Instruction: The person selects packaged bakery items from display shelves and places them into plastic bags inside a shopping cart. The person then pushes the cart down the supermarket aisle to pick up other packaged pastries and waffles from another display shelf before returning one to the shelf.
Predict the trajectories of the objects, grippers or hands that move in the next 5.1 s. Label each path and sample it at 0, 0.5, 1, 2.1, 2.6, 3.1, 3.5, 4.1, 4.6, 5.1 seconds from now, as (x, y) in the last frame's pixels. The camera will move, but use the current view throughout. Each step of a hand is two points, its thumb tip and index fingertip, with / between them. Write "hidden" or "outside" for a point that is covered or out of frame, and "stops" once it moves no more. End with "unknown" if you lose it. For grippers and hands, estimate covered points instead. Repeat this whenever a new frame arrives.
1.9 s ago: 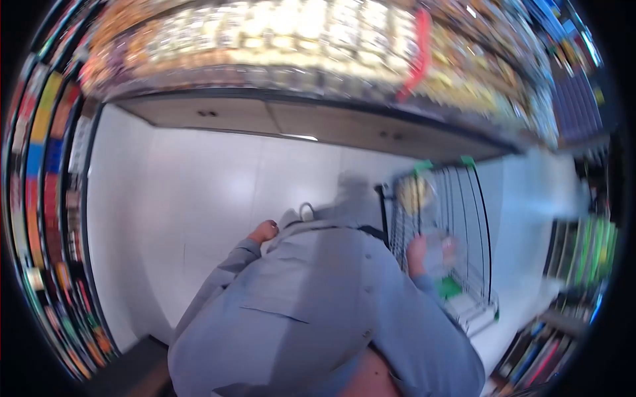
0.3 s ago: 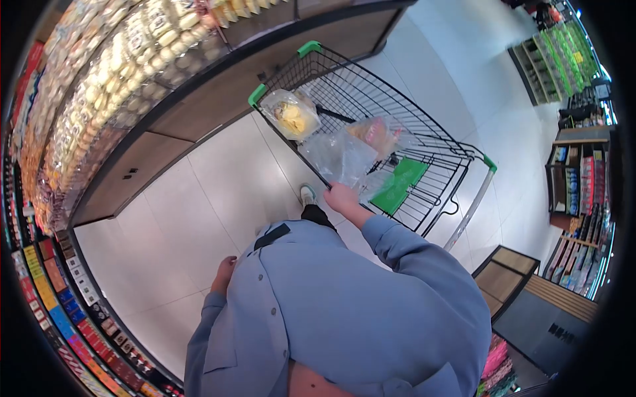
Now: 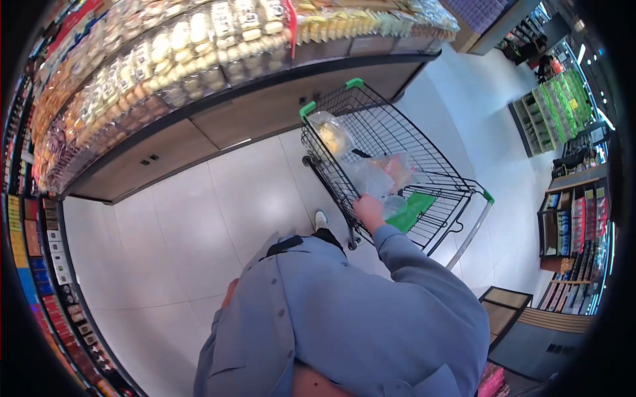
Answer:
wire shopping cart with green trim: (390, 169) (376, 177) (364, 164) (356, 158) stops
clear plastic bag: (370, 182) (355, 191) (341, 175) (312, 142) (272, 97) (336, 139) (337, 155) (338, 152) (315, 111) (265, 77)
right hand: (357, 201)/(362, 201) (336, 208)/(342, 200) (318, 191)/(325, 177) (281, 141)/(298, 130) (235, 92)/(256, 83) (322, 145)/(338, 148) (317, 147)/(324, 158) (310, 131)/(322, 136) (279, 90)/(289, 85) (330, 95)/(330, 93)

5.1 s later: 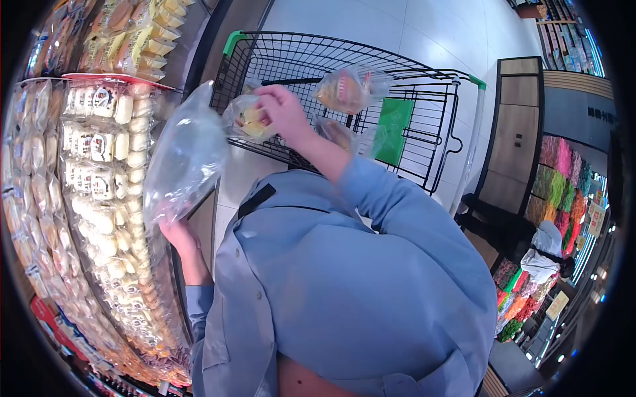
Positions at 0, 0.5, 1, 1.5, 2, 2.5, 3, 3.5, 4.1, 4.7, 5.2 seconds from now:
clear plastic bag: (186, 159) (194, 214) (192, 230) (192, 213) (199, 178) (200, 172) (196, 187) (198, 181) (177, 234) (186, 194) (186, 175)
bag of yellow pastries: (248, 118) (250, 117) (246, 113) (242, 114) (308, 122) (307, 124) (311, 123) (290, 161) stops
wrapped square white cake with label: hidden hidden hidden hidden hidden hidden hidden (115, 176) (115, 176) (115, 176) (100, 177)
left hand: (171, 206)/(171, 199) (191, 240)/(192, 238) (197, 257)/(195, 255) (193, 237)/(193, 235) (195, 207)/(194, 204) (196, 202)/(195, 199) (194, 212)/(193, 208) (193, 215)/(192, 214) (180, 237)/(181, 228) (129, 224)/(118, 219) (103, 200)/(75, 190)
right hand: (262, 101)/(256, 95) (264, 117)/(271, 118) (238, 137)/(242, 130) (264, 124)/(262, 126) (348, 121)/(346, 120) (344, 120)/(340, 120) (359, 112)/(357, 115) (226, 127)/(221, 100) (196, 241)/(151, 200) (192, 155)/(198, 166) (188, 149)/(185, 159)

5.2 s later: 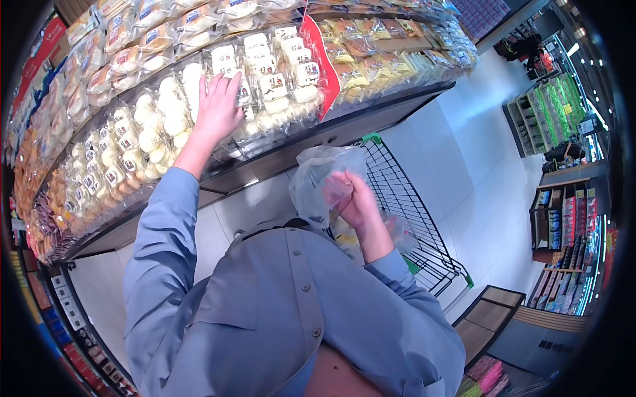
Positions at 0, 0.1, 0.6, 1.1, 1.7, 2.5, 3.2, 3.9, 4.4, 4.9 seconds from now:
clear plastic bag: (323, 181) (323, 179) (296, 177) (289, 184) (307, 193) (230, 203) (213, 200) (236, 201) (238, 210) (234, 214)
wrapped square white cake with label: (237, 91) (235, 89) (244, 164) (287, 185) (296, 186) (227, 211) hidden hidden hidden hidden
wrapped square white cake with label: (273, 87) (273, 87) (273, 87) (273, 87) (273, 87) (273, 87) (269, 86) (238, 154) (238, 176) (235, 179)
left hand: (237, 108)/(239, 73) (233, 104)/(234, 69) (218, 167)/(259, 155) (281, 202)/(282, 169) (270, 188)/(261, 173) (200, 211)/(198, 219) (178, 189)/(187, 196) (233, 158)/(241, 149) (210, 171)/(229, 176) (205, 180)/(220, 194)
right hand: (346, 173)/(335, 174) (347, 169)/(336, 171) (318, 163)/(312, 168) (314, 177)/(305, 186) (357, 189)/(357, 215) (269, 184)/(277, 194) (257, 98)/(279, 65) (239, 170)/(242, 125) (244, 176)/(243, 173) (246, 174)/(241, 171)

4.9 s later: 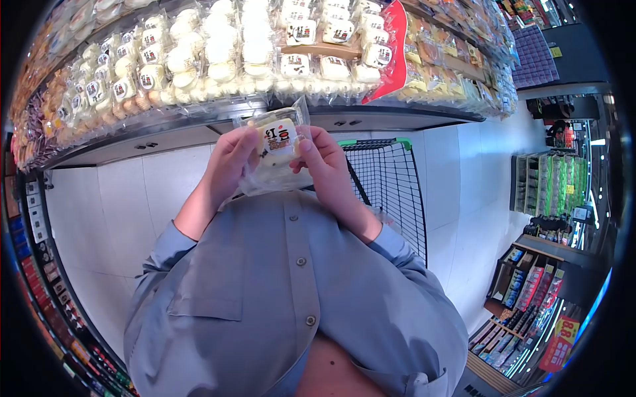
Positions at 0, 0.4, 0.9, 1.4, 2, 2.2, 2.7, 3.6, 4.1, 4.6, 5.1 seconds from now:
clear plastic bag: (270, 179) (275, 176) (273, 178) (276, 163) (289, 155) (276, 150) (253, 149) (271, 162) (297, 178) (301, 181) (289, 177)
wrapped square white cake with label: (277, 137) (281, 131) (301, 137) (328, 141) (281, 157) hidden hidden hidden hidden hidden hidden
wrapped round white bun: (256, 53) (256, 53) (256, 53) (256, 53) (256, 53) (256, 53) (256, 53) (270, 114) (296, 134) (304, 136) (297, 134)
left hand: (249, 129)/(258, 150) (260, 127)/(270, 145) (283, 144)/(283, 132) (264, 127)/(264, 114) (264, 126)/(267, 122) (245, 120)/(245, 114) (214, 128)/(213, 121) (247, 124)/(257, 144) (276, 144)/(277, 162) (284, 146)/(290, 155) (277, 148)/(287, 145)
right hand: (303, 140)/(294, 132) (301, 147)/(316, 114) (325, 147)/(295, 130) (352, 146)/(326, 126) (278, 171)/(282, 160) (275, 159)/(278, 145) (280, 67)/(285, 68) (297, 121)/(296, 126) (332, 130)/(319, 139) (334, 137)/(324, 134) (312, 135)/(312, 119)

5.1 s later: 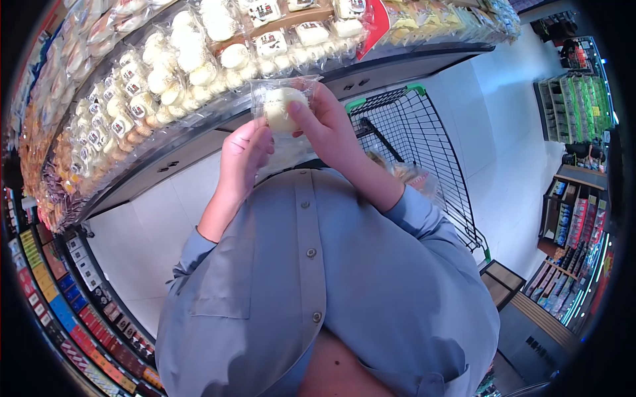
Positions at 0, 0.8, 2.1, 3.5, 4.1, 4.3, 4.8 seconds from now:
clear plastic bag: (286, 154) (286, 146) (294, 148) (280, 136) (272, 142) (271, 141) (291, 150)
wrapped square white cake with label: (351, 7) hidden hidden (348, 6) (330, 25) (279, 102) (291, 115)
left hand: (264, 129)/(276, 123) (258, 121)/(255, 107) (267, 121)/(263, 99) (232, 120)/(227, 109) (222, 123)/(221, 112) (258, 120)/(270, 124) (271, 123)/(281, 132)
right hand: (292, 104)/(291, 88) (311, 89)/(292, 73) (321, 86)/(299, 82) (340, 12)/outside (336, 33)/(342, 1) (301, 89)/(282, 69) (310, 94)/(290, 91)

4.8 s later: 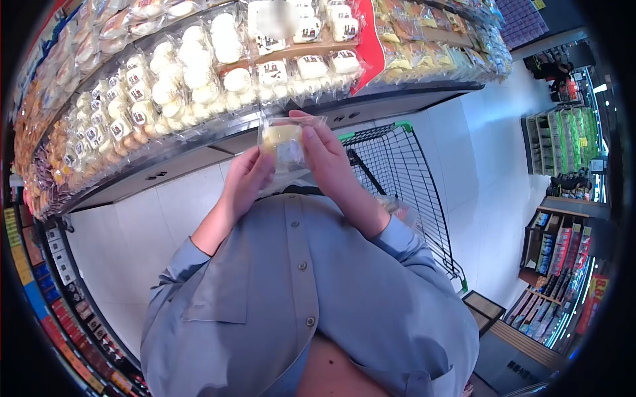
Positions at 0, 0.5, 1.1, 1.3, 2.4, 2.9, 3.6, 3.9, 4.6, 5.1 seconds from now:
clear plastic bag: (283, 179) (285, 175) (288, 178) (283, 173) (283, 158) (298, 160) (313, 150) (322, 146) (239, 87) (175, 100)
wrapped square white cake with label: (285, 145) (273, 131) (299, 137) (314, 136) (295, 156) (296, 166) hidden hidden hidden hidden
left hand: (267, 151)/(275, 160) (256, 146)/(267, 151) (276, 157)/(272, 139) (260, 144)/(258, 132) (248, 135)/(250, 129) (284, 157)/(285, 150) (294, 149)/(288, 149) (291, 124)/(292, 140) (173, 102)/(188, 117) (147, 102)/(151, 110)
right hand: (306, 129)/(288, 123) (298, 141)/(302, 113) (317, 131)/(300, 119) (329, 137)/(314, 119) (301, 154)/(309, 153) (302, 171)/(309, 163) (332, 152)/(336, 135) (341, 154)/(333, 144) outside outside

